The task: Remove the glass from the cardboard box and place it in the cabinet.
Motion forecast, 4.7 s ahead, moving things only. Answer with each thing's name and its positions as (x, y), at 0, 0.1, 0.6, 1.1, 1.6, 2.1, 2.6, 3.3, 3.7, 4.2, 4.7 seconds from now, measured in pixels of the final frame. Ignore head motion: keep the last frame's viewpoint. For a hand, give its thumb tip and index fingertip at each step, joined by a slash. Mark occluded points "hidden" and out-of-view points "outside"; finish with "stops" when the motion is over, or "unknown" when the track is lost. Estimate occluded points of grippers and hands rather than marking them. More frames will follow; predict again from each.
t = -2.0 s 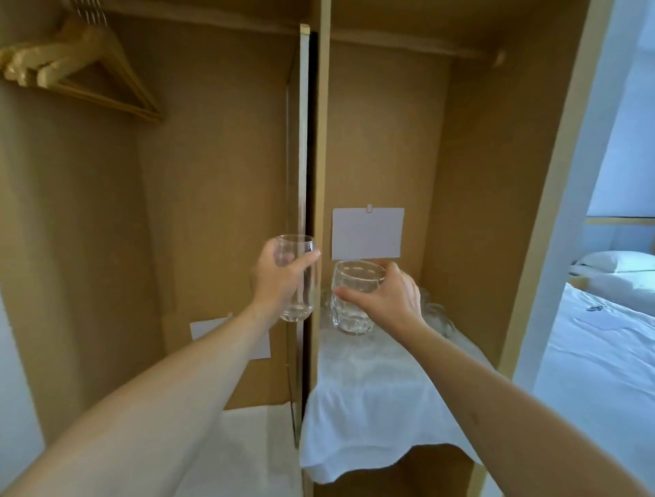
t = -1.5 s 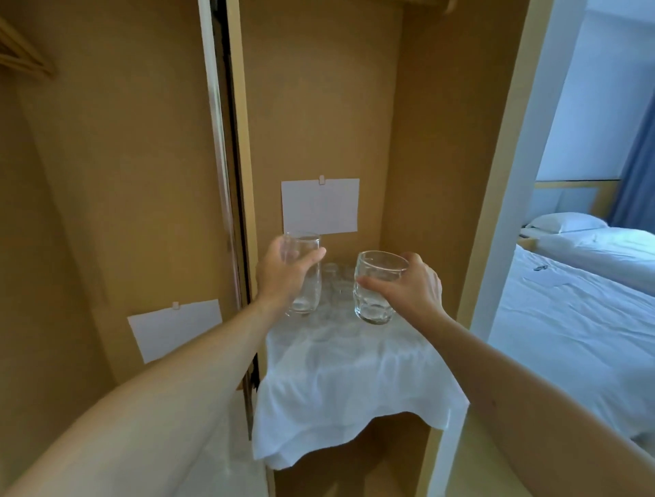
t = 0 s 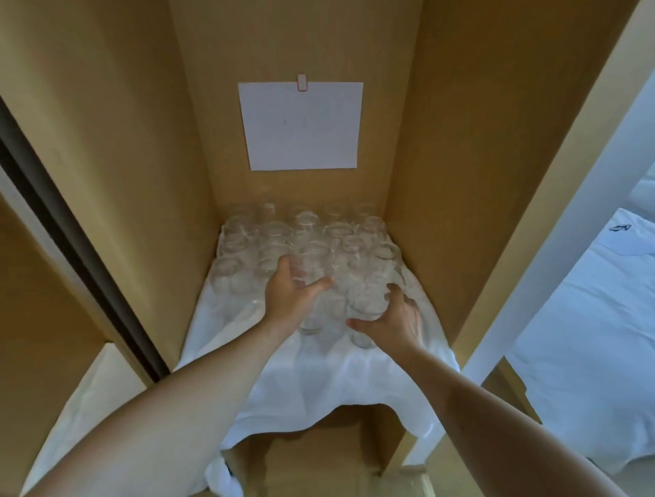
tall clear glass tumbler: (309, 297) (311, 302) (313, 314) (310, 314) (311, 313) (305, 312) (303, 311) (304, 312) (305, 309) (307, 303) (367, 252)
clear glass mug with handle: (366, 314) (365, 315) (372, 316) (372, 317) (378, 307) (381, 302) (365, 310) (360, 311) (354, 302) (353, 300) (351, 307)
left hand: (334, 275)/(304, 262) (338, 284)/(306, 270) (337, 307)/(304, 285) (330, 308)/(301, 287) (329, 307)/(303, 286) (322, 304)/(296, 285) (319, 302)/(291, 285) (319, 306)/(294, 281) (321, 312)/(294, 281) (323, 302)/(295, 281) (395, 243)/(364, 225)
right hand: (344, 319)/(390, 283) (344, 321)/(389, 284) (362, 344)/(394, 296) (359, 341)/(381, 308) (368, 334)/(391, 287) (378, 315)/(368, 300) (363, 328)/(331, 298) (340, 302)/(362, 287) (338, 296)/(352, 264) (345, 270)/(356, 260) (397, 251)/(381, 263)

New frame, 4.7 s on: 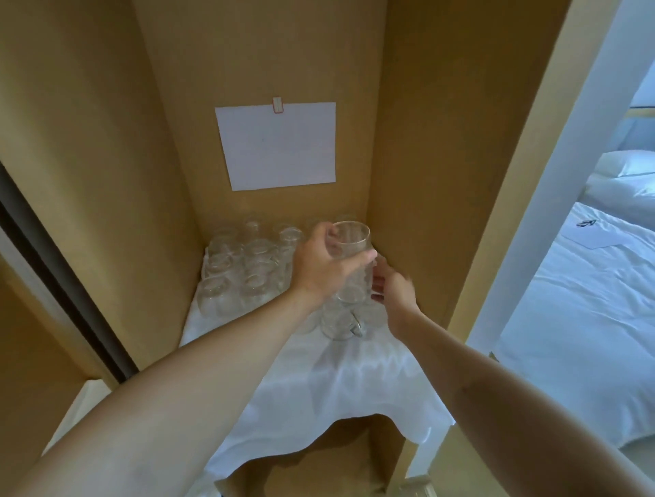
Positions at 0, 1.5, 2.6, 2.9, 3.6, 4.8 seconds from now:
tall clear glass tumbler: (351, 261) (305, 307) stops
left hand: (375, 249)/(345, 235) (311, 278)/(297, 254) (264, 267)/(255, 244) (248, 261)/(238, 244) (254, 215)/(245, 211) (236, 248)/(233, 234)
right hand: (379, 258)/(365, 271) (364, 301)/(366, 266) (291, 279)/(302, 243) (261, 275)/(275, 240) (273, 232)/(281, 212) (247, 241)/(247, 225)

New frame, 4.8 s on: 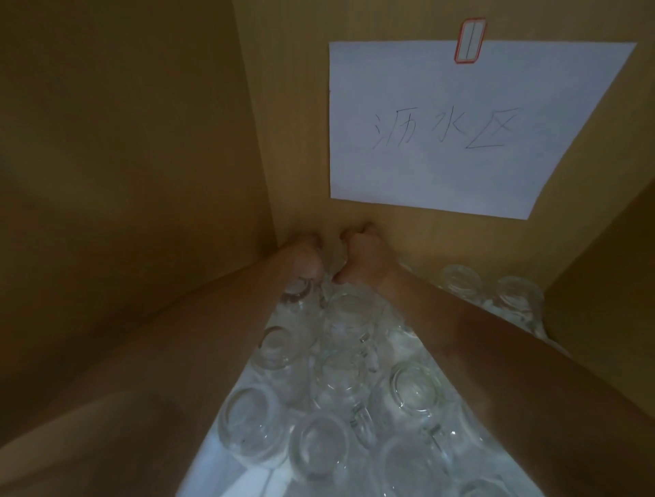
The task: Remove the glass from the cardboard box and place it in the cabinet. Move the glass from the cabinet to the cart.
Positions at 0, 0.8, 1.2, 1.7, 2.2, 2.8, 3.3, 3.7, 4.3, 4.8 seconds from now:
dimpled glass mug with handle: (307, 268) (314, 252) (310, 209) (211, 345) hidden hidden hidden hidden hidden hidden
tall clear glass tumbler: (353, 264) (370, 213) (425, 188) outside hidden hidden hidden hidden hidden hidden
left hand: (317, 285)/(318, 255) (316, 256)/(320, 211) (318, 231)/(320, 147) (307, 358)/(139, 118) unknown
right hand: (335, 282)/(341, 250) (354, 233)/(367, 197) (379, 215)/(439, 149) outside unknown

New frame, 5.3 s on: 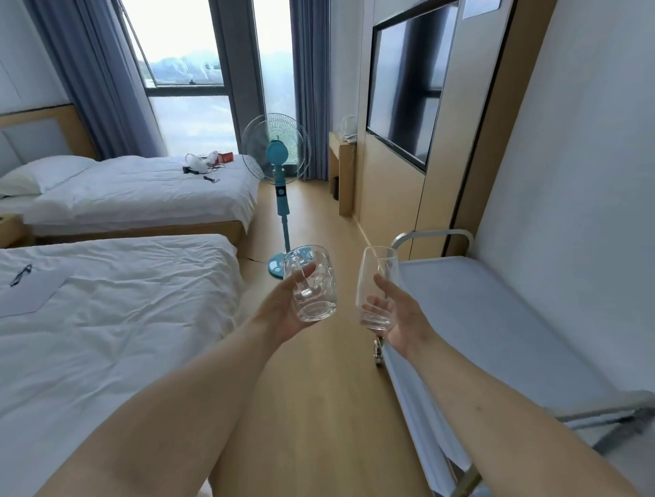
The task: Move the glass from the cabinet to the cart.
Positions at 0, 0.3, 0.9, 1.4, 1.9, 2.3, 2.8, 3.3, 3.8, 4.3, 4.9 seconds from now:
dimpled glass mug with handle: (311, 284) (343, 264) (379, 242) (396, 238) (426, 242) (452, 250) (466, 253) (473, 251) stops
tall clear glass tumbler: (378, 289) (393, 268) (413, 258) (417, 254) (452, 259) (473, 265) (480, 268) (483, 273) (483, 275) (479, 265) (444, 242)
left hand: (322, 269)/(325, 276) (353, 250)/(353, 257) (388, 232)/(391, 243) (404, 228)/(403, 238) (438, 230)/(428, 240) (461, 249)/(449, 242) (468, 257)/(462, 245) (476, 258)/(471, 243) (480, 260)/(468, 245) (462, 262)/(457, 246) (435, 244)/(442, 234)
right hand: (370, 279)/(370, 285) (388, 257)/(384, 269) (408, 246)/(408, 265) (413, 242)/(417, 262) (448, 247)/(447, 265) (467, 252)/(476, 273) (469, 263)/(487, 271) (470, 268)/(490, 276) (469, 270)/(490, 279) (466, 260)/(486, 269) (434, 236)/(454, 244)

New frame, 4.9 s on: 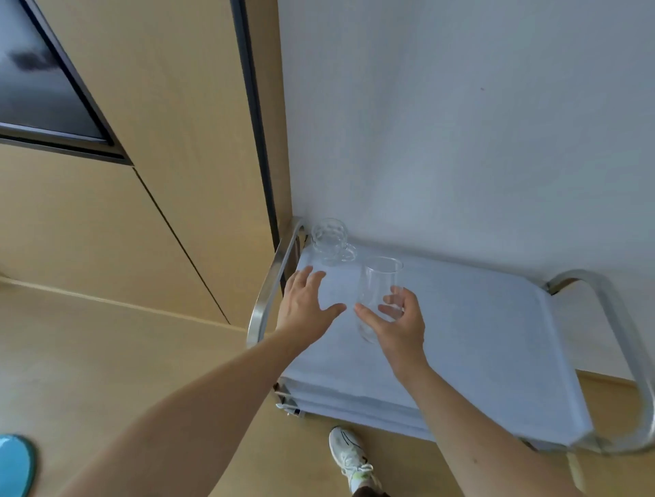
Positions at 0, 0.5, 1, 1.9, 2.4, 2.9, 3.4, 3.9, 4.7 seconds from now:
tall clear glass tumbler: (378, 298) (362, 385) (347, 459) (328, 411) (337, 367) (329, 325) (319, 303) (318, 298) (318, 314)
left hand: (342, 301)/(320, 269) (314, 366)/(299, 329) (310, 434)/(295, 406) (309, 389)/(300, 369) (319, 365)/(313, 346) (320, 360)/(315, 350) (319, 359)/(314, 355) (318, 360)/(313, 356) (319, 360)/(314, 351)
right hand: (356, 304)/(386, 287) (339, 381)/(377, 355) (326, 460)/(356, 422) (313, 409)/(333, 383) (323, 363)/(343, 344) (317, 321)/(338, 307) (307, 299)/(329, 286) (306, 295)/(329, 280) (335, 355)/(346, 336)

